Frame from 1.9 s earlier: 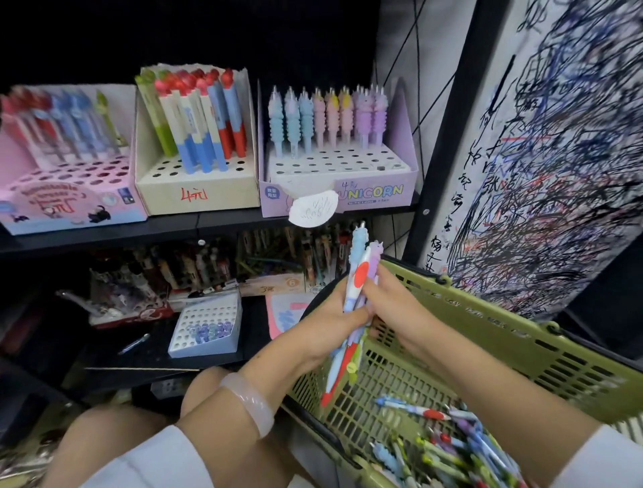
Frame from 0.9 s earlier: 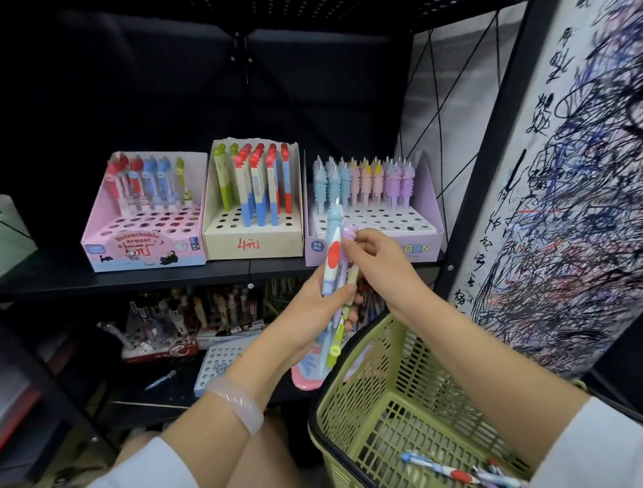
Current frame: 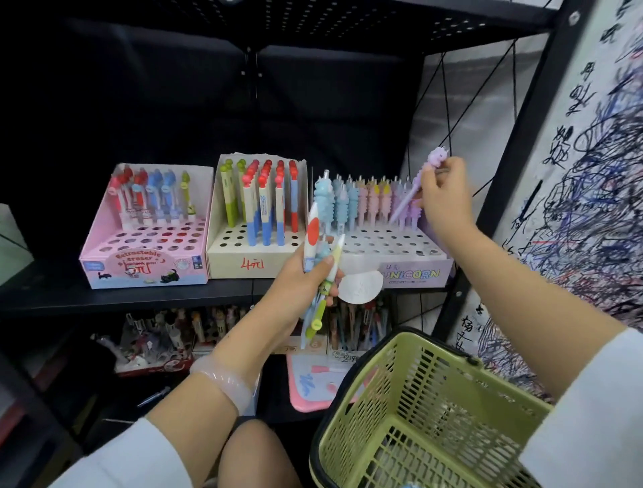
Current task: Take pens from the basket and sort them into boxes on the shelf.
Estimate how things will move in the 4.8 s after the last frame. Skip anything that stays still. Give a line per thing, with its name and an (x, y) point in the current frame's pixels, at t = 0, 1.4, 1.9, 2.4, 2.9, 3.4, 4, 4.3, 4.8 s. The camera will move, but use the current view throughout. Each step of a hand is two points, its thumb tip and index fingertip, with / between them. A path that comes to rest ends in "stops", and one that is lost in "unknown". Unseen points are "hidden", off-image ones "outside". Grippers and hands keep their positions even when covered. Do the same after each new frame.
purple unicorn pen: (418, 184) hidden (410, 209) stops
blue unicorn pen: (323, 206) (362, 161) (362, 199) (354, 207) stops
green and white pen: (325, 287) (303, 266) (294, 263) (291, 251) (284, 225) (219, 173) (193, 180) (198, 195) (199, 194)
blue unicorn pen: (312, 302) (291, 278) (283, 277) (280, 263) (233, 277) (192, 267) (129, 242) (128, 246) (151, 235)
blue and white pen with red grip: (310, 244) (285, 227) (274, 227) (263, 220) (211, 220) (162, 207) (91, 191) (87, 195) (99, 185)
left hand: (331, 256)/(341, 254) (305, 237)/(310, 237) (294, 237)/(302, 235) (287, 227)/(289, 216) (235, 223)/(240, 222) (198, 215)/(202, 222) (119, 198)/(131, 209) (118, 201)/(127, 204) (126, 186)/(141, 182)
right hand: (429, 162)/(429, 164) (372, 140)/(371, 144) (360, 190)/(366, 193) (319, 220)/(319, 225) (312, 225)/(293, 216) (227, 140)/(226, 150) (184, 152)/(202, 148) (203, 173)/(205, 171) (132, 172)/(139, 198)

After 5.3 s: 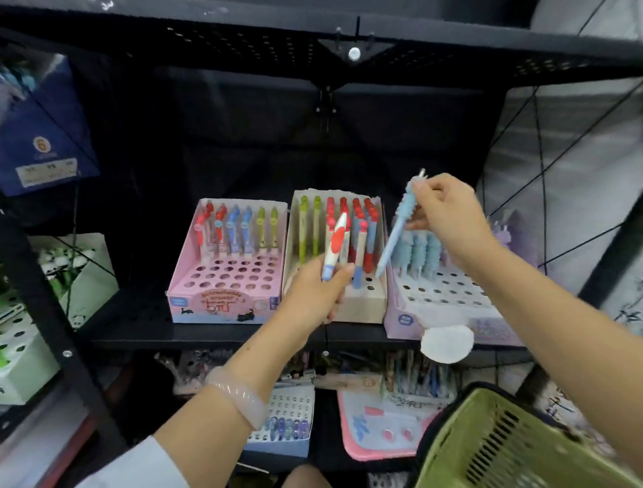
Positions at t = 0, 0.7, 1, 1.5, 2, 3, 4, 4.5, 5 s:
blue unicorn pen: (400, 223) (407, 256) stops
blue and white pen with red grip: (333, 252) (354, 282) (354, 274) (294, 260) (232, 222) (233, 238) stops
green ball-top pen: hidden hidden hidden hidden hidden hidden outside outside (520, 437)
red and blue ball-top pen: hidden hidden hidden hidden hidden hidden hidden outside (498, 455)
green ball-top pen: hidden hidden hidden hidden hidden hidden hidden (497, 466) (481, 451)
blue unicorn pen: hidden hidden hidden hidden hidden hidden hidden (506, 485) (487, 416)
left hand: (348, 262)/(343, 278) (355, 269)/(368, 282) (355, 264)/(370, 266) (303, 261)/(301, 251) (186, 262)/(189, 247) (393, 377)/(407, 371) outside outside/(527, 483) (517, 446)/(523, 425)
right hand: (413, 177)/(410, 193) (405, 236)/(418, 246) (410, 242)/(413, 237) (340, 234)/(335, 236) (233, 186)/(243, 179) (409, 336)/(393, 313) outside (492, 455)/(506, 451) (502, 354)/(487, 359)

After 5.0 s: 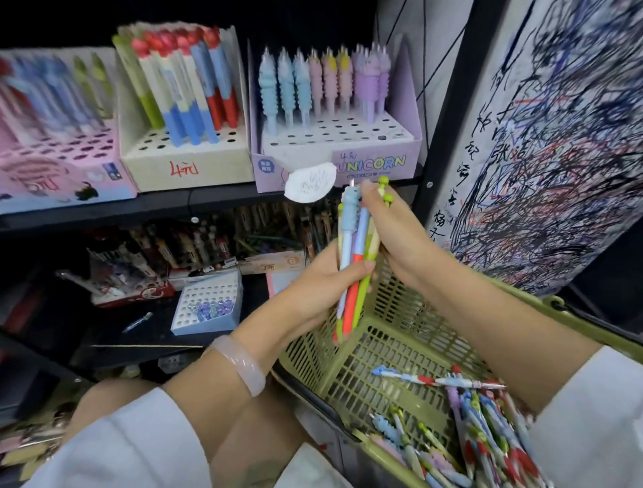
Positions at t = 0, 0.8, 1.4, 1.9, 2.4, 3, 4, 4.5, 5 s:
green ball-top pen: (372, 252) (120, 67) (131, 47) (127, 62) (127, 76) stops
green ball-top pen: (374, 241) (120, 86) (58, 67) (78, 72) (72, 52) (114, 52) (126, 78) (128, 86) (128, 86)
red and blue ball-top pen: hidden (28, 99) outside outside outside outside outside outside outside
red and blue ball-top pen: (355, 272) (117, 150) (59, 121) (76, 124) (63, 116) (58, 133) (67, 131) (70, 126) (74, 114)
green ball-top pen: (341, 272) (94, 162) (29, 129) (48, 130) (33, 127) (29, 142) (39, 141) (41, 135) (50, 133)
blue unicorn pen: (347, 241) (72, 105) (2, 74) (26, 81) (7, 70) (5, 90) (15, 88) (19, 83) (19, 71)
left hand: (371, 261)/(375, 241) (115, 124)/(114, 118) (52, 96)/(51, 92) (71, 98)/(69, 92) (55, 89)/(57, 83) (50, 109)/(54, 105) (64, 112)/(58, 106) (66, 103)/(63, 99) (71, 91)/(77, 90)
right hand: (360, 180)/(349, 190) (131, 3)/(135, 10) outside (140, 47)/(145, 45) outside/(51, 11) (88, 4)/(100, 9) (122, 55)/(121, 59) (132, 17)/(135, 23) (50, 53)/(71, 79)

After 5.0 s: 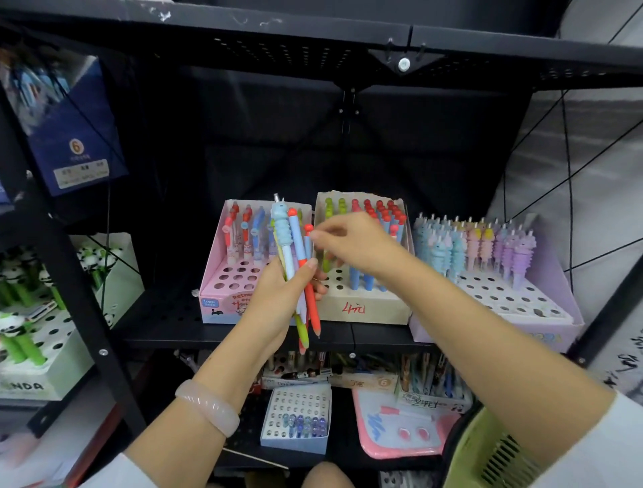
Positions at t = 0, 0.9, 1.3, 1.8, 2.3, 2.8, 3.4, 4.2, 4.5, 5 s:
red and blue ball-top pen: (308, 267) (426, 233) (405, 246) (428, 244) (428, 244) (428, 244) hidden hidden hidden hidden
red and blue ball-top pen: (304, 270) (332, 281) (338, 270) (374, 253) (416, 236) (404, 248) stops
purple unicorn pen: hidden hidden (329, 295) (360, 283) (341, 283) (347, 279) (432, 254) (539, 256) (534, 262) (538, 262)
green ball-top pen: (289, 285) (314, 297) (319, 297) (348, 292) (329, 322) (335, 316) (398, 315) (440, 288) (446, 289) (443, 284)
blue unicorn pen: (285, 241) (319, 257) (327, 257) (358, 252) (331, 258) (331, 256) (401, 253) (449, 257) stops
left hand: (314, 257)/(317, 256) (336, 271)/(340, 278) (341, 274)/(347, 278) (373, 266)/(385, 269) (345, 268)/(350, 274) (346, 270)/(353, 278) (415, 266)/(428, 278) (449, 273)/(466, 272) (457, 272)/(468, 267) (453, 272)/(461, 272)
right hand: (310, 232)/(310, 245) (426, 201)/(430, 208) (393, 235)/(388, 239) (372, 254)/(370, 270) (416, 223)/(420, 230) (403, 241)/(408, 248) (444, 234)/(435, 243) (550, 252)/(555, 256) (547, 265)/(543, 271) (479, 240)/(473, 250)

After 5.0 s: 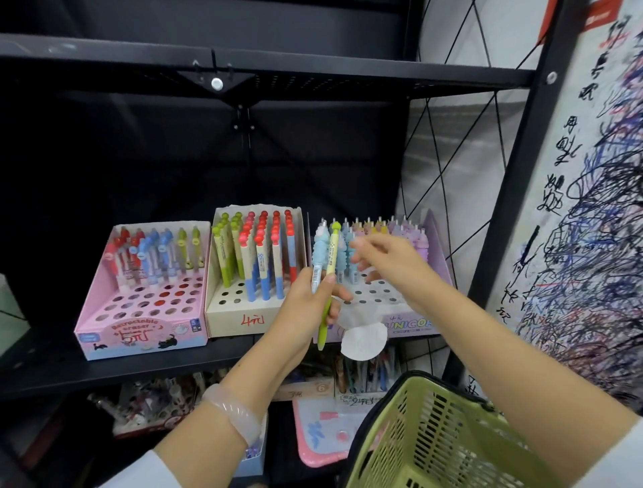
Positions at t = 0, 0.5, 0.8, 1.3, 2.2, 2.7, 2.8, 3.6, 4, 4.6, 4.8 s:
green ball-top pen: (329, 284) (257, 223) (236, 236) (233, 241) (236, 250) (237, 256) stops
blue unicorn pen: (318, 260) (185, 269) (152, 266) (159, 272) (211, 251) (364, 231) (357, 244) (343, 263) stops
left hand: (332, 271)/(338, 270) (198, 276)/(205, 284) (152, 281)/(166, 292) (162, 283)/(175, 293) (212, 264)/(223, 275) (309, 279)/(316, 262) (310, 283)/(317, 268) (363, 355)/(374, 349) (412, 446)/(418, 441) (418, 464)/(422, 463) (418, 462)/(426, 463)
right hand: (350, 239)/(346, 249) (265, 193)/(272, 196) (231, 211)/(239, 213) (229, 215)/(237, 219) (236, 214)/(233, 224) (364, 215)/(371, 222) (358, 232)/(366, 236) (379, 307)/(372, 303) outside outside outside

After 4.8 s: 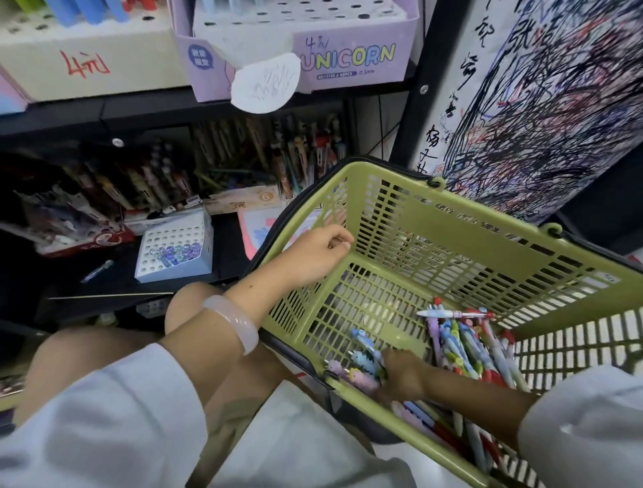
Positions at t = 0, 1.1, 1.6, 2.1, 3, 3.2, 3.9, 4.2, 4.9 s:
blue and white pen with red grip: (369, 345) (399, 173) (373, 111) (195, 11) outside outside outside outside outside
green and white pen: hidden hidden (357, 126) (205, 49) outside outside outside outside outside
pink unicorn pen: (367, 383) (358, 197) (317, 140) (159, 53) outside outside outside outside outside
blue unicorn pen: (367, 364) (349, 217) (336, 177) (191, 94) outside outside outside outside outside
purple unicorn pen: (344, 372) (373, 278) (305, 410) (305, 410) hidden hidden hidden hidden hidden
left hand: (349, 239)/(357, 240) (368, 193)/(385, 210) (359, 144)/(372, 166) (223, 95)/(216, 75) outside outside outside outside outside
right hand: (372, 396)/(382, 367) (353, 196)/(333, 204) (336, 128)/(320, 191) outside outside outside outside outside outside

